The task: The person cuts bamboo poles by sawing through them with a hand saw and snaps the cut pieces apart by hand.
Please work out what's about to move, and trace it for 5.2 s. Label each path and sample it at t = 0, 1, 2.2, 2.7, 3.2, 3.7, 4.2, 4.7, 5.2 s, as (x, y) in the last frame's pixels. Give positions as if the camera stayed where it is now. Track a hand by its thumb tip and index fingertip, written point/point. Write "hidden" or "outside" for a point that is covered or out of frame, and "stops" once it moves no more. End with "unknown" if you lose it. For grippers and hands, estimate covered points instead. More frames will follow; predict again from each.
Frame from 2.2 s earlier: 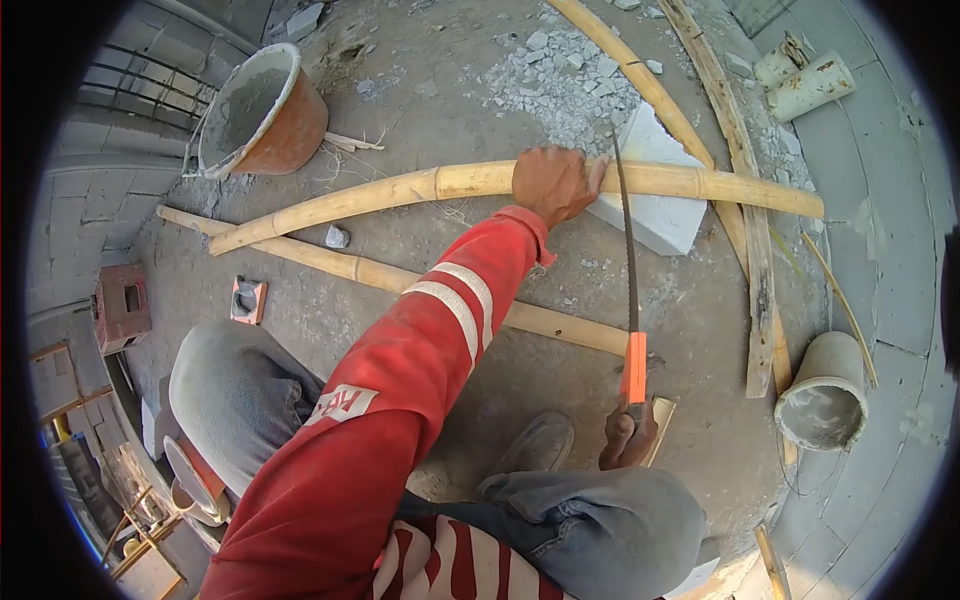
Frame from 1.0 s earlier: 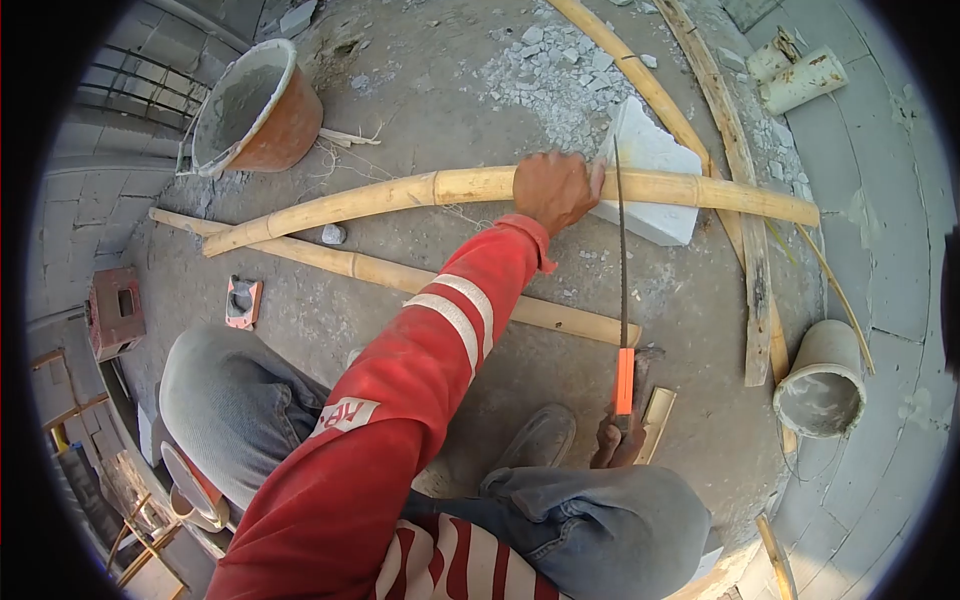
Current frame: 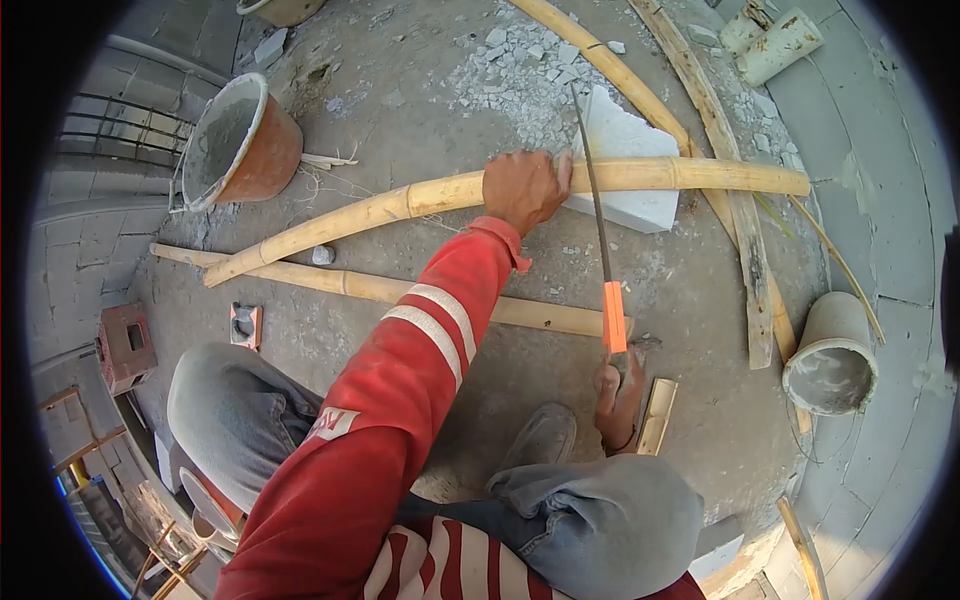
hand saw with orange handle: (606, 262) (591, 171) (602, 248) (602, 233) (599, 208) (597, 199) (599, 199) (596, 190) (594, 183)
right hand: (604, 362)/(605, 349) (588, 248)/(600, 231) (601, 332)/(608, 312) (602, 322)/(609, 305) (606, 290)/(606, 284) (601, 283)/(605, 276) (606, 281)/(606, 273) (606, 268)/(607, 261) (601, 259)/(602, 252)

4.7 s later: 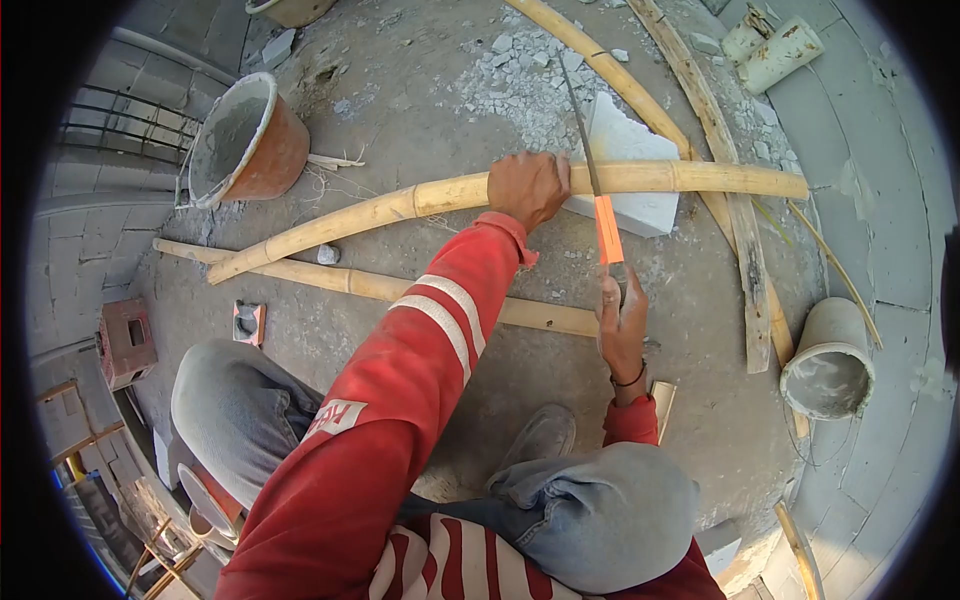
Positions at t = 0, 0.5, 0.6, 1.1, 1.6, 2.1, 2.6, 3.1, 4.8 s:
hand saw with orange handle: (598, 195) (596, 188) (610, 267) (609, 266) (606, 272) (607, 284) (578, 258) (572, 210) hidden
long bamboo pole: (486, 189) (485, 189) (485, 189) (487, 189) (486, 189) (487, 188) (461, 192) (461, 191) (435, 174)
left hand: (566, 156)/(546, 175) (563, 154)/(542, 176) (562, 153)/(542, 176) (564, 153)/(544, 175) (562, 152)/(542, 172) (562, 151)/(539, 169) (531, 151)/(509, 170) (534, 152)/(513, 171) (487, 188)/(484, 159)
right hand: (607, 271)/(608, 264) (602, 262)/(603, 255) (610, 358)/(609, 347) (608, 355)/(606, 347) (602, 355)/(604, 343) (598, 375)/(603, 360) (574, 350)/(585, 325) (580, 292)/(591, 283) (741, 420)/(794, 407)

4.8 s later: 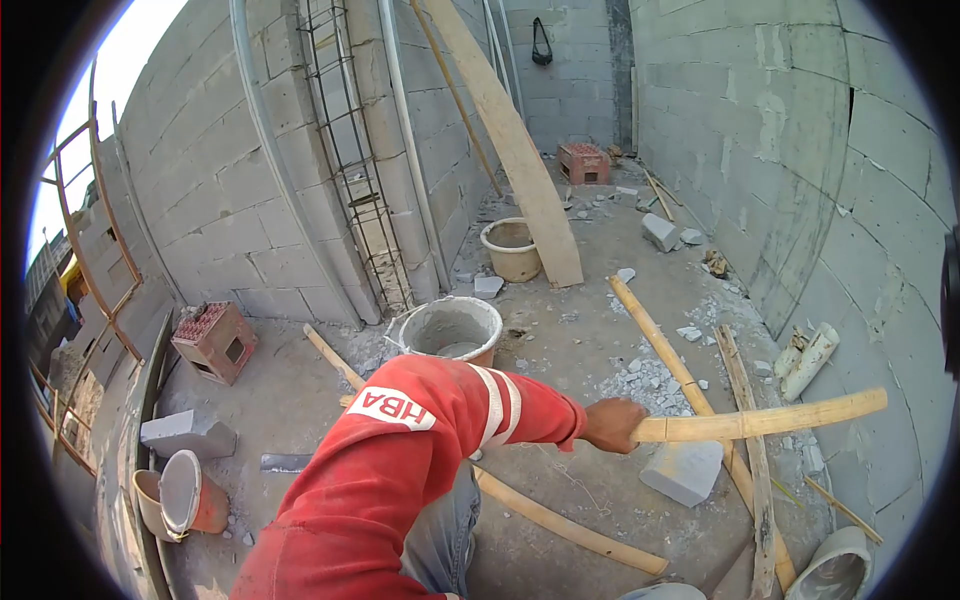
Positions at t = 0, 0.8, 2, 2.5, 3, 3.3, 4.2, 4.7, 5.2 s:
long bamboo pole: (607, 427) (539, 510) (534, 489) (560, 451) (567, 442) (570, 452) (571, 400) (547, 405) (588, 418)
short split bamboo piece: hidden outside outside outside (697, 592) stops
left hand: (630, 440)/(630, 428) (614, 558)/(635, 534) (590, 539)/(608, 524) (625, 471)/(631, 457) (546, 466)/(584, 426) (509, 457)/(517, 438) (572, 414)/(564, 390) (563, 419)/(535, 386) (598, 431)/(575, 397)
right hand: (741, 588)/(779, 566) outside outside outside (704, 435)/(701, 443) (761, 452)/(742, 461) (655, 575)/(661, 571) outside outside

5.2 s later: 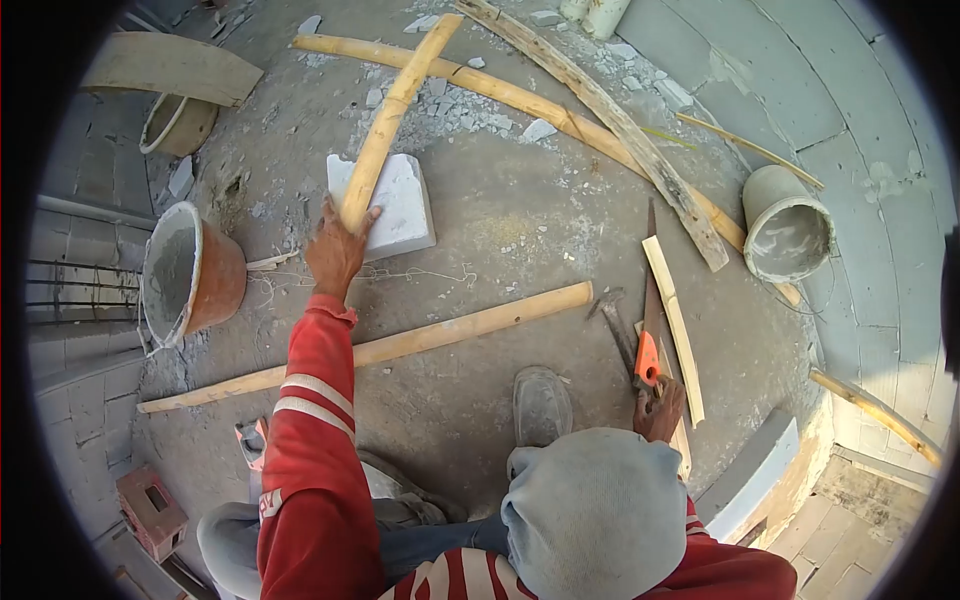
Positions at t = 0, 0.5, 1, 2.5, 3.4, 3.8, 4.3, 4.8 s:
hand saw with orange handle: (650, 322) (633, 326) (468, 347) (360, 219) (369, 192) stops
long bamboo pole: (357, 202) (369, 219) (367, 211) (370, 212) (383, 201) stops
left hand: (378, 208)/(324, 193) (374, 213)/(346, 235) (375, 192)/(348, 219) (386, 180)/(352, 182) (378, 172)/(367, 193) stops
right hand: (642, 393)/(659, 373) (633, 375)/(653, 360) (595, 386)/(591, 362) (424, 260)/(434, 252) (430, 257)/(441, 242) (424, 253)/(433, 241) (425, 250)/(434, 238) (429, 252)/(438, 247)

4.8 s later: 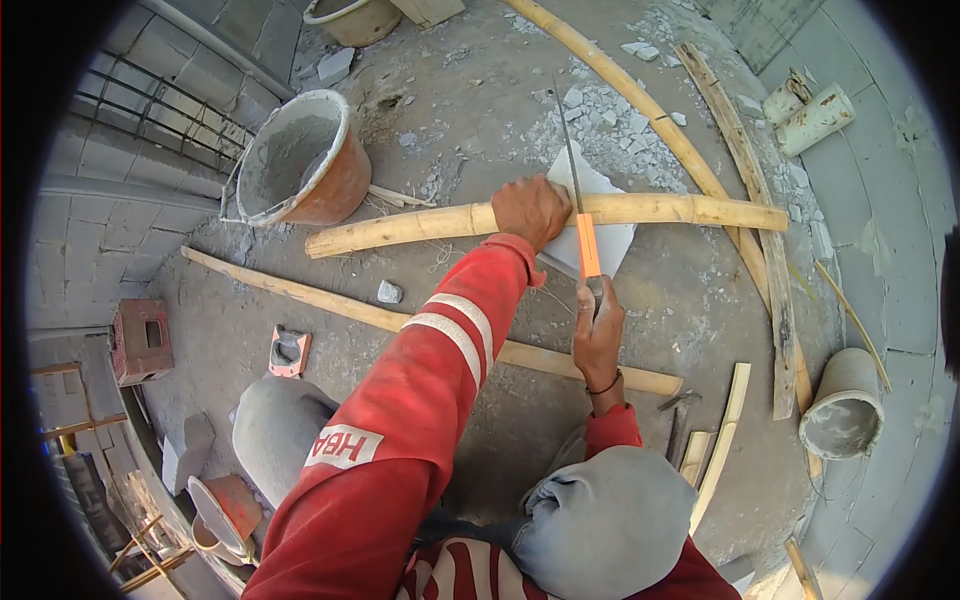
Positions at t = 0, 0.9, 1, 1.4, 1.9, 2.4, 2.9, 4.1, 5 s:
hand saw with orange handle: (583, 217) (590, 254) (584, 219) (593, 276) (601, 303) (606, 330) (605, 342) (593, 249) (576, 299)
long bamboo pole: (549, 211) (548, 211) (547, 209) (547, 211) (548, 212) (546, 211) (544, 212) (550, 205) (518, 226)
left hand: (555, 182)/(539, 197) (555, 184)/(542, 196) (554, 186)/(540, 196) (555, 182)/(542, 196) (556, 183)/(542, 195) (556, 184)/(540, 196) (554, 186)/(541, 198) (557, 178)/(544, 189) (520, 198)/(506, 213)
right hand: (584, 294)/(589, 289) (593, 334)/(597, 330) (590, 298)/(593, 295) (592, 350)/(595, 348) (599, 379)/(604, 375) (601, 410)/(605, 399) (602, 417)/(602, 409) (596, 327)/(597, 320) (586, 382)/(584, 376)

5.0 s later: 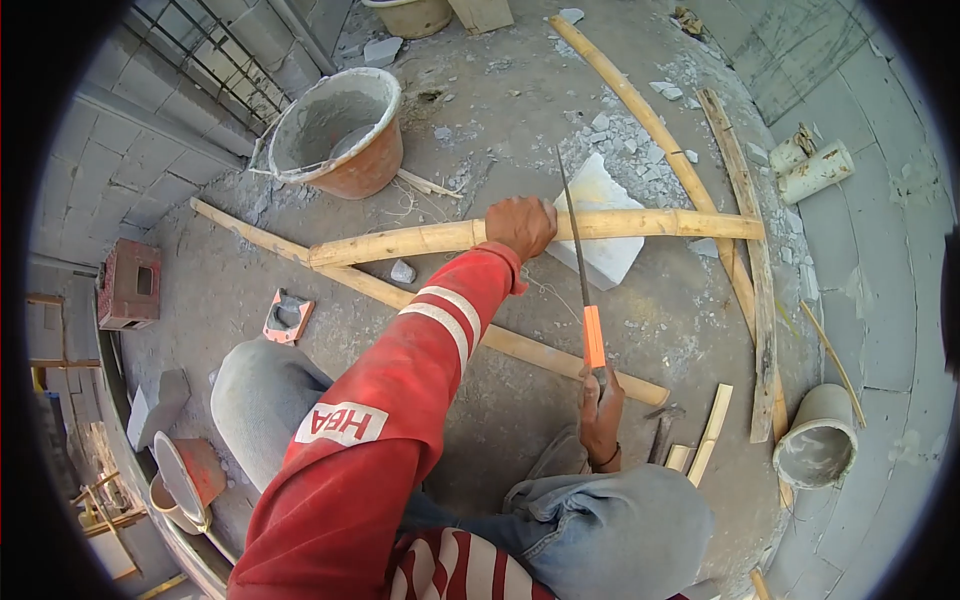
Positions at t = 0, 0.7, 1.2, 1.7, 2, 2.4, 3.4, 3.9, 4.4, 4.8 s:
hand saw with orange handle: (586, 297) (590, 330) (590, 333) (591, 337) (583, 285) (577, 217) (581, 226) stops
right hand: (588, 373)/(584, 370) (588, 401)/(587, 396) (590, 403)/(593, 391) (595, 402)/(593, 396) (584, 358)/(586, 351) (581, 284)/(582, 276) (587, 295)/(585, 295) (586, 291)/(582, 292) (583, 287)/(582, 287) (584, 303)/(586, 298)

